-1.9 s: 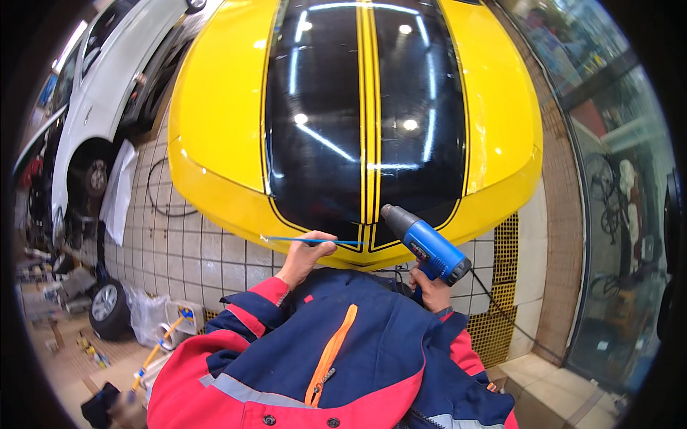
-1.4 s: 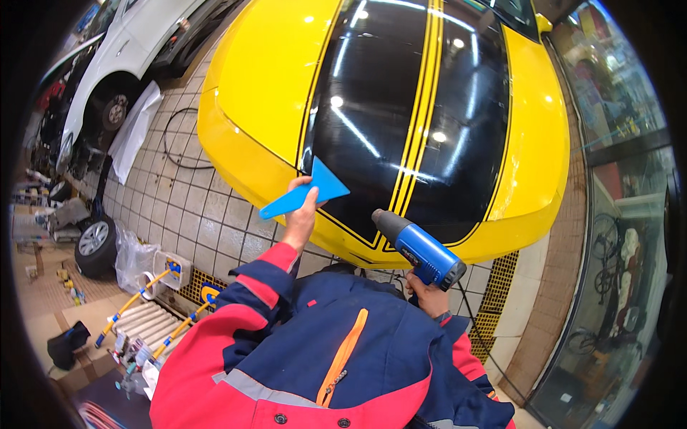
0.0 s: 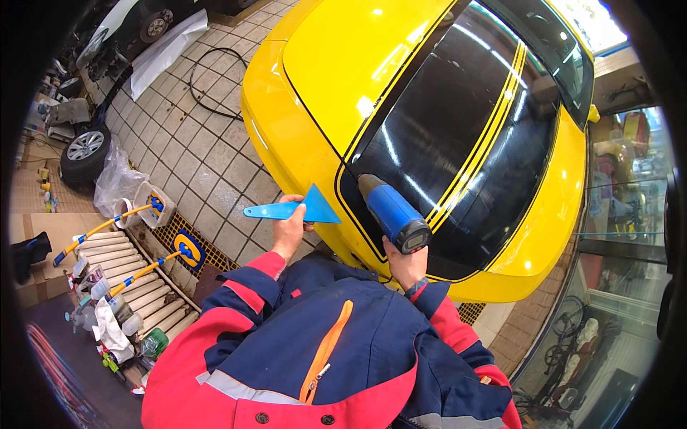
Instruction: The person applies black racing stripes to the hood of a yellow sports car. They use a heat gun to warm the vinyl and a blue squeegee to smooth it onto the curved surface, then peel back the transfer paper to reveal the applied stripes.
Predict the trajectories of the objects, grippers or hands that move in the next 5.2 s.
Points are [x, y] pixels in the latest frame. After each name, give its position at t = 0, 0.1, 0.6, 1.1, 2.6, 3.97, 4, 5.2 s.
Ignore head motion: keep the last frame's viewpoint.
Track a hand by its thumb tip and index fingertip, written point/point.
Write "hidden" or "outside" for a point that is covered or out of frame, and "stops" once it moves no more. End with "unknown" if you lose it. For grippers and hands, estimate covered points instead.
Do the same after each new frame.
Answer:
blue heat gun: [395, 213] [398, 213] [391, 210] [395, 213] [428, 264] [364, 291] [363, 290] [366, 304]
blue plastic squeegee: [302, 209] [302, 208] [303, 206] [306, 205] [326, 189] [367, 134] [367, 133] [370, 206]
left hand: [303, 204]/[301, 199] [304, 203]/[302, 197] [304, 201]/[303, 196] [309, 201]/[308, 196] [331, 189]/[327, 180] [370, 132]/[375, 120] [368, 132]/[373, 120] [361, 203]/[370, 210]
right hand: [384, 241]/[397, 226] [388, 238]/[398, 228] [382, 237]/[398, 224] [385, 240]/[397, 230] [412, 285]/[420, 275] [342, 291]/[344, 291] [339, 291]/[342, 291] [347, 300]/[343, 299]

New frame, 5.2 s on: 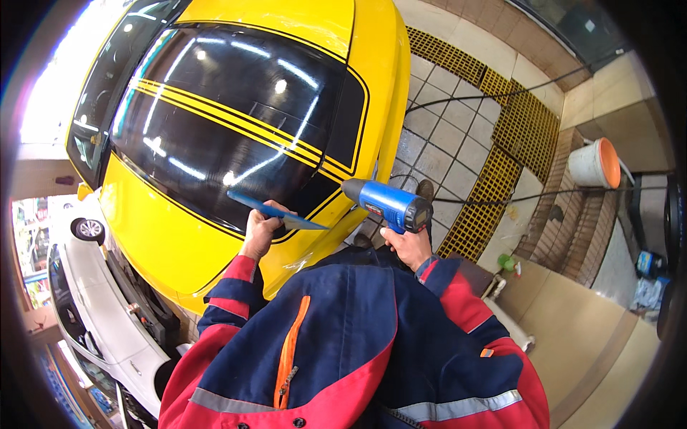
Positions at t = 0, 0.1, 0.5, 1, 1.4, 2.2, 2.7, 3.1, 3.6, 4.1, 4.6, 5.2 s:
blue heat gun: [391, 205] [397, 198] [411, 174] [408, 171] [407, 168] [360, 176] [396, 169] [416, 171] [414, 173] [410, 171] [363, 180] [385, 173]
blue plastic squeegee: [281, 216] [286, 218] [318, 230] [324, 224] [320, 219] [321, 241] [317, 227] [315, 218] [322, 222] [323, 212] [320, 239] [318, 224]
left hand: [280, 224]/[285, 214] [286, 227]/[291, 217] [339, 210]/[330, 196] [343, 205]/[317, 181] [338, 196]/[317, 178] [339, 221]/[320, 199] [336, 209]/[314, 184] [331, 195]/[312, 179] [342, 202]/[319, 176] [340, 192]/[316, 173] [342, 217]/[319, 193] [338, 202]/[314, 180]
right hand: [384, 229]/[386, 232] [391, 225]/[393, 228] [410, 199]/[415, 201] [410, 198]/[414, 189] [407, 197]/[411, 186] [367, 204]/[371, 183] [396, 195]/[402, 187] [416, 196]/[421, 193] [414, 200]/[419, 192] [410, 200]/[415, 191] [372, 208]/[376, 188] [388, 199]/[392, 188]

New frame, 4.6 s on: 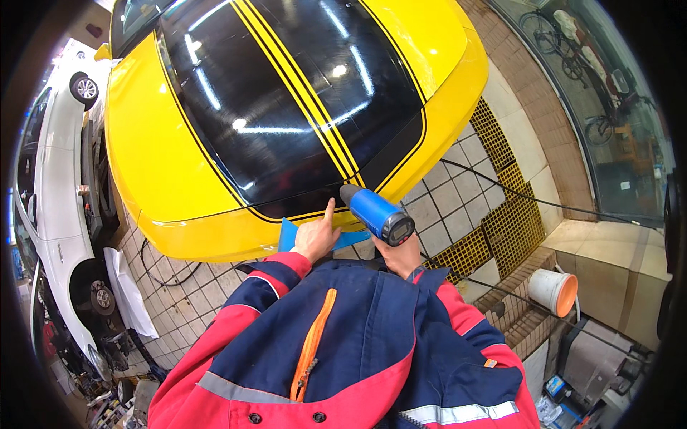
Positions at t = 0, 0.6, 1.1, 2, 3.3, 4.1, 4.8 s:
blue heat gun: [378, 213] [399, 219] [438, 221] [436, 237] [422, 260] [457, 257] [453, 260]
blue plastic squeegee: [309, 238] [314, 224] [313, 220] [321, 217] [351, 288] [553, 405] [532, 415]
left hand: [339, 230]/[330, 198] [342, 215]/[333, 183] [340, 213]/[331, 182] [348, 209]/[337, 181] [348, 300]/[338, 298] outside outside
right hand: [373, 241]/[384, 225] [390, 241]/[397, 233] [422, 241]/[423, 243] [422, 256]/[423, 259] [417, 282]/[420, 276] [451, 278]/[452, 277] [447, 283]/[448, 282]

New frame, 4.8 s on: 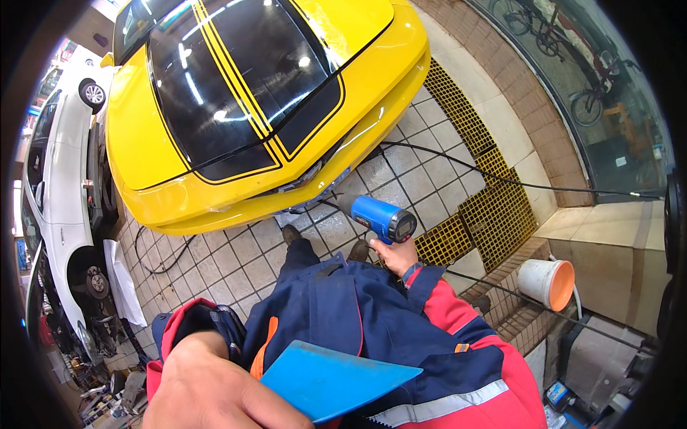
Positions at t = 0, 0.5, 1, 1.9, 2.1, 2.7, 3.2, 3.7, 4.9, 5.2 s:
blue heat gun: [379, 218] [372, 215] [336, 156] [387, 85] [389, 85] [361, 104] [282, 157] [248, 166] [299, 160] [301, 152]
blue plastic squeegee: [331, 382] [273, 215] [265, 180] [322, 128] [322, 128] [307, 196] [230, 220] [199, 217] [226, 209] [242, 192]
left hand: outside [282, 203]/[279, 214] [289, 163]/[282, 139] [345, 109]/[327, 91] [343, 108]/[329, 91] [325, 165]/[320, 179] [248, 196]/[231, 176] [214, 193]/[206, 173] [250, 191]/[245, 171] [266, 178]/[263, 151]
right hand: [372, 242]/[377, 244] [366, 238]/[372, 234] [328, 179]/[336, 175] [387, 101]/[391, 103] [390, 103]/[393, 101] [370, 122]/[371, 119] [282, 180]/[292, 169] [246, 188]/[258, 173] [293, 184]/[299, 183] [295, 177]/[306, 170]

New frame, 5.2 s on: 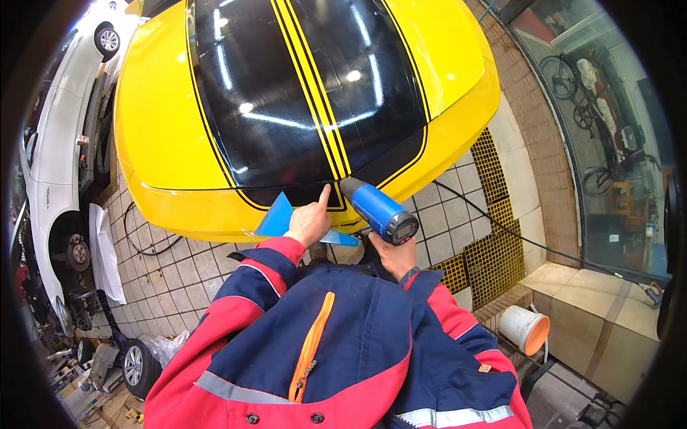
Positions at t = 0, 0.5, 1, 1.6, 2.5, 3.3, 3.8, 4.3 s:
blue heat gun: [379, 209] [401, 221] [400, 231] [393, 233] [386, 224] [372, 209] [388, 222] [405, 232]
blue plastic squeegee: [294, 225] [298, 219] [300, 250] [304, 250] [295, 229] [298, 232] stops
left hand: [325, 216]/[324, 184] [328, 208]/[328, 181] [334, 241]/[334, 221] [333, 235]/[327, 211] [327, 218]/[322, 187] [332, 226]/[327, 195] [331, 219]/[331, 190] [331, 216]/[330, 184]
right hand: [371, 236]/[379, 227] [388, 243]/[398, 233] [387, 255]/[401, 245] [391, 257]/[398, 237] [377, 249]/[394, 230] [367, 235]/[380, 219] [382, 247]/[396, 228] [393, 256]/[407, 242]

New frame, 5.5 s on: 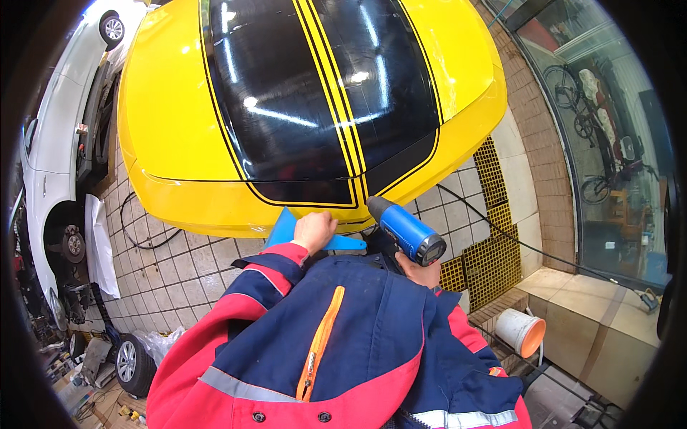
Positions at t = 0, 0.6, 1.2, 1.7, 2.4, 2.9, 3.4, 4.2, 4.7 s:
blue heat gun: [408, 231] [388, 233] [383, 221] [378, 212] [340, 214] [298, 226] [272, 230] [285, 229] [377, 244]
blue plastic squeegee: [301, 236] [298, 209] [309, 204] [304, 208] [256, 217] [250, 220] [238, 230] [250, 217] [264, 205]
left hand: [333, 222]/[330, 212] [305, 182]/[315, 183] [309, 176]/[319, 174] [304, 183]/[315, 182] [257, 196]/[269, 197] [246, 198]/[255, 196] [234, 208]/[241, 206] [245, 186]/[256, 183] [255, 177]/[263, 172]
right hand: [395, 257]/[407, 245] [375, 256]/[386, 244] [373, 246]/[384, 231] [368, 238]/[374, 231] [337, 242]/[351, 219] [312, 247]/[311, 223] [296, 250]/[287, 226] [309, 252]/[302, 228] [371, 275]/[386, 250]

